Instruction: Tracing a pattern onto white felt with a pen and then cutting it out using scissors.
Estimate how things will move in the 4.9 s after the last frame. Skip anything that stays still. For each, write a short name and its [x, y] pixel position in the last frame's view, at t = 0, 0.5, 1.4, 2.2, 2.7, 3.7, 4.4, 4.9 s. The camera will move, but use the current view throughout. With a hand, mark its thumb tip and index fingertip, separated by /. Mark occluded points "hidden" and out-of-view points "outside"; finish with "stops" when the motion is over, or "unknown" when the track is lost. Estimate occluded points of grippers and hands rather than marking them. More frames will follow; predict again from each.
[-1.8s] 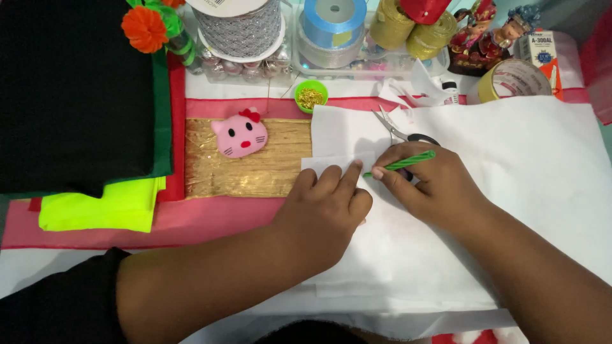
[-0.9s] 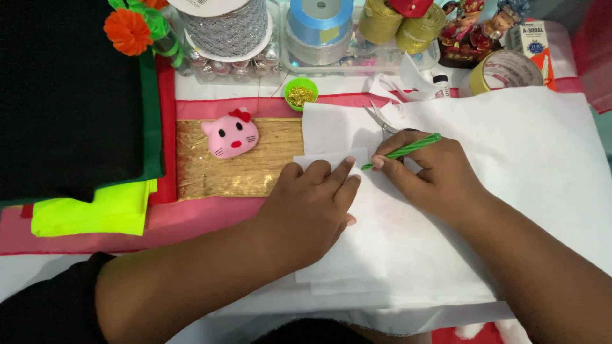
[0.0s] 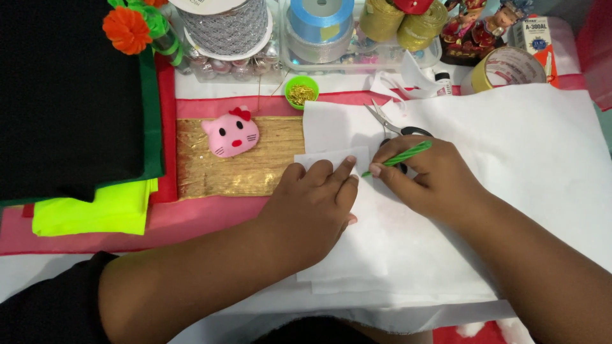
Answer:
green striped pen: [398, 159] [394, 158] [396, 168] [391, 176] [420, 164] [386, 187] [393, 184] [397, 175]
left hand: [353, 216]/[350, 178] [325, 190]/[339, 184] [338, 188]/[352, 177] [341, 189]/[355, 182] [327, 187]/[352, 179] [327, 193]/[346, 196] [330, 194]/[349, 195] [329, 196]/[351, 195]
right hand: [377, 168]/[376, 172] [371, 166]/[370, 168] [374, 170]/[372, 174] [371, 176]/[367, 184] [388, 172]/[385, 173] [363, 191]/[356, 196] [370, 189]/[366, 193] [375, 182]/[370, 185]

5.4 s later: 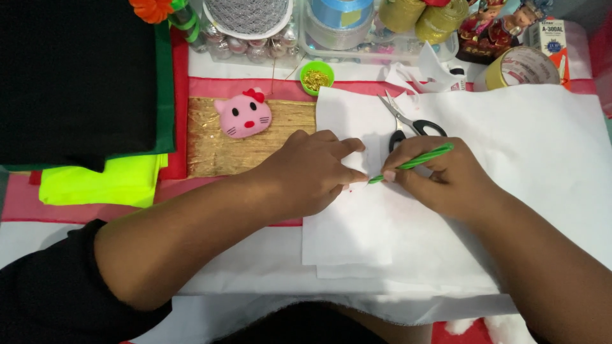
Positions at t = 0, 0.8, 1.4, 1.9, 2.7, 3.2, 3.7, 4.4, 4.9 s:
green striped pen: [412, 163] [421, 152] [412, 168] [414, 162] [416, 159] [417, 155] [455, 130] [476, 114] [375, 125]
left hand: [342, 182]/[361, 182] [338, 182]/[358, 182] [340, 183]/[359, 183] [339, 182]/[359, 183] [338, 182]/[360, 182] [338, 182]/[360, 182] [342, 183]/[365, 182] [371, 254]/[378, 188] [375, 284]/[375, 201]
right hand: [388, 170]/[383, 173] [396, 159]/[391, 161] [392, 168]/[388, 176] [389, 171]/[385, 172] [390, 165]/[387, 168] [395, 162]/[388, 164] [419, 131]/[416, 133] [426, 116]/[424, 107] [343, 137]/[347, 131]

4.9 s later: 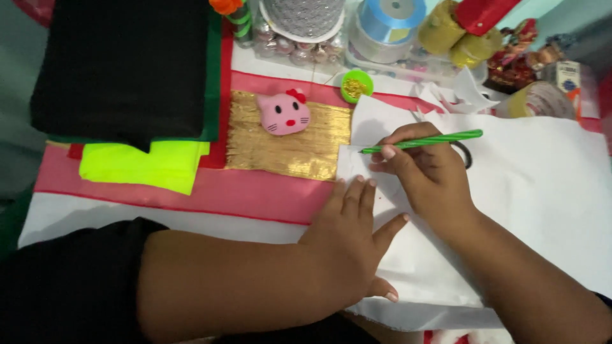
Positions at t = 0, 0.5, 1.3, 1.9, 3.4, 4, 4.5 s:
green striped pen: [422, 141] [410, 145] [411, 138] [414, 142] [398, 141] [405, 145] [407, 145]
left hand: [399, 295]/[402, 214] [407, 285]/[389, 194] [403, 286]/[394, 199] [395, 281]/[392, 200] stops
right hand: [388, 150]/[391, 144] [381, 151]/[377, 152] [380, 142]/[375, 142] [389, 148]/[383, 152] [373, 150]/[368, 150] [381, 153]/[377, 155] [379, 151]/[375, 154]

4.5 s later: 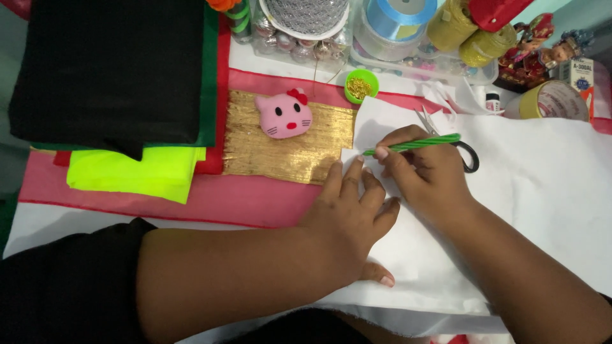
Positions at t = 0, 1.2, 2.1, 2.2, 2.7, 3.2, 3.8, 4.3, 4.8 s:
green striped pen: [412, 145] [426, 140] [395, 144] [393, 143] [390, 143] [395, 138] [396, 139] [434, 122] [418, 143]
left hand: [395, 281]/[394, 200] [395, 283]/[393, 201] [403, 289]/[396, 199] [403, 287]/[395, 200] [403, 286]/[391, 200] [402, 283]/[394, 201] [402, 285]/[393, 201] [395, 239]/[385, 195] [331, 145]/[352, 156]
right hand: [383, 151]/[378, 154] [390, 142]/[388, 152] [372, 155]/[367, 159] [372, 156]/[365, 158] [370, 154]/[365, 156] [376, 149]/[370, 151] [377, 150]/[369, 152] [402, 130]/[399, 132] [389, 147]/[387, 148]

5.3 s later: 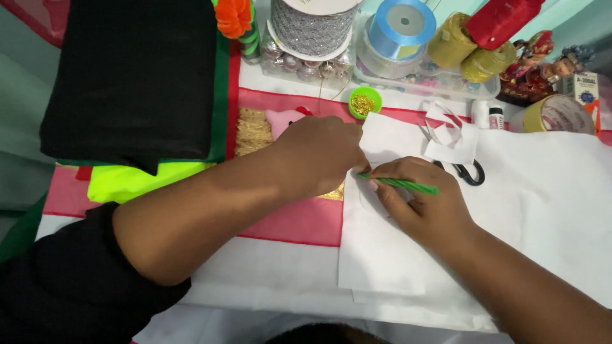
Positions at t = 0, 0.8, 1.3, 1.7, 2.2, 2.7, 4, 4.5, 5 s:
green striped pen: [399, 183] [395, 187] [399, 187] [400, 186] [397, 190] [397, 195] [396, 192] [398, 193] [402, 194]
left hand: [335, 158]/[350, 173] [337, 160]/[352, 172] [337, 161]/[352, 174] [343, 159]/[352, 174] [348, 159]/[353, 173] [347, 157]/[356, 172] [357, 176]/[361, 174] stops
right hand: [379, 179]/[374, 178] [375, 184]/[370, 180] [380, 184]/[374, 181] [380, 183]/[374, 182] [380, 187]/[373, 186] [379, 195]/[373, 195] [378, 190]/[371, 190] [379, 193]/[370, 196] [382, 197]/[373, 199]

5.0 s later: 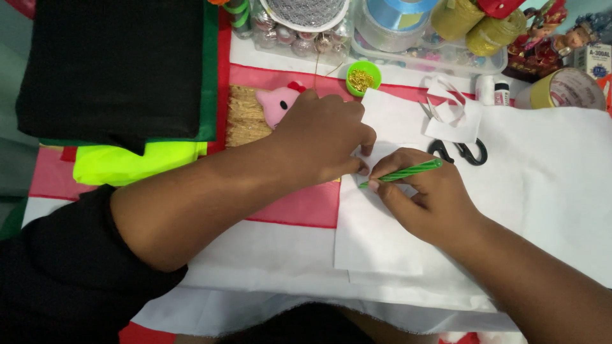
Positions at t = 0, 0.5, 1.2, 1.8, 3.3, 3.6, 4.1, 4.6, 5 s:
green striped pen: [402, 174] [397, 179] [400, 179] [402, 177] [409, 182] [408, 184] [410, 187] [418, 183] [419, 182]
left hand: [357, 160]/[358, 154] [360, 174]/[357, 154] [362, 174]/[362, 154] [365, 174]/[363, 153] [368, 180]/[364, 153] [366, 179]/[365, 153] [372, 181]/[365, 153] stops
right hand: [381, 177]/[372, 179] [379, 176]/[369, 181] [378, 181]/[371, 186] [384, 182]/[377, 190] [390, 183]/[380, 190] [391, 184]/[380, 190] [395, 186]/[388, 193] [405, 185]/[395, 193] [407, 184]/[394, 189]

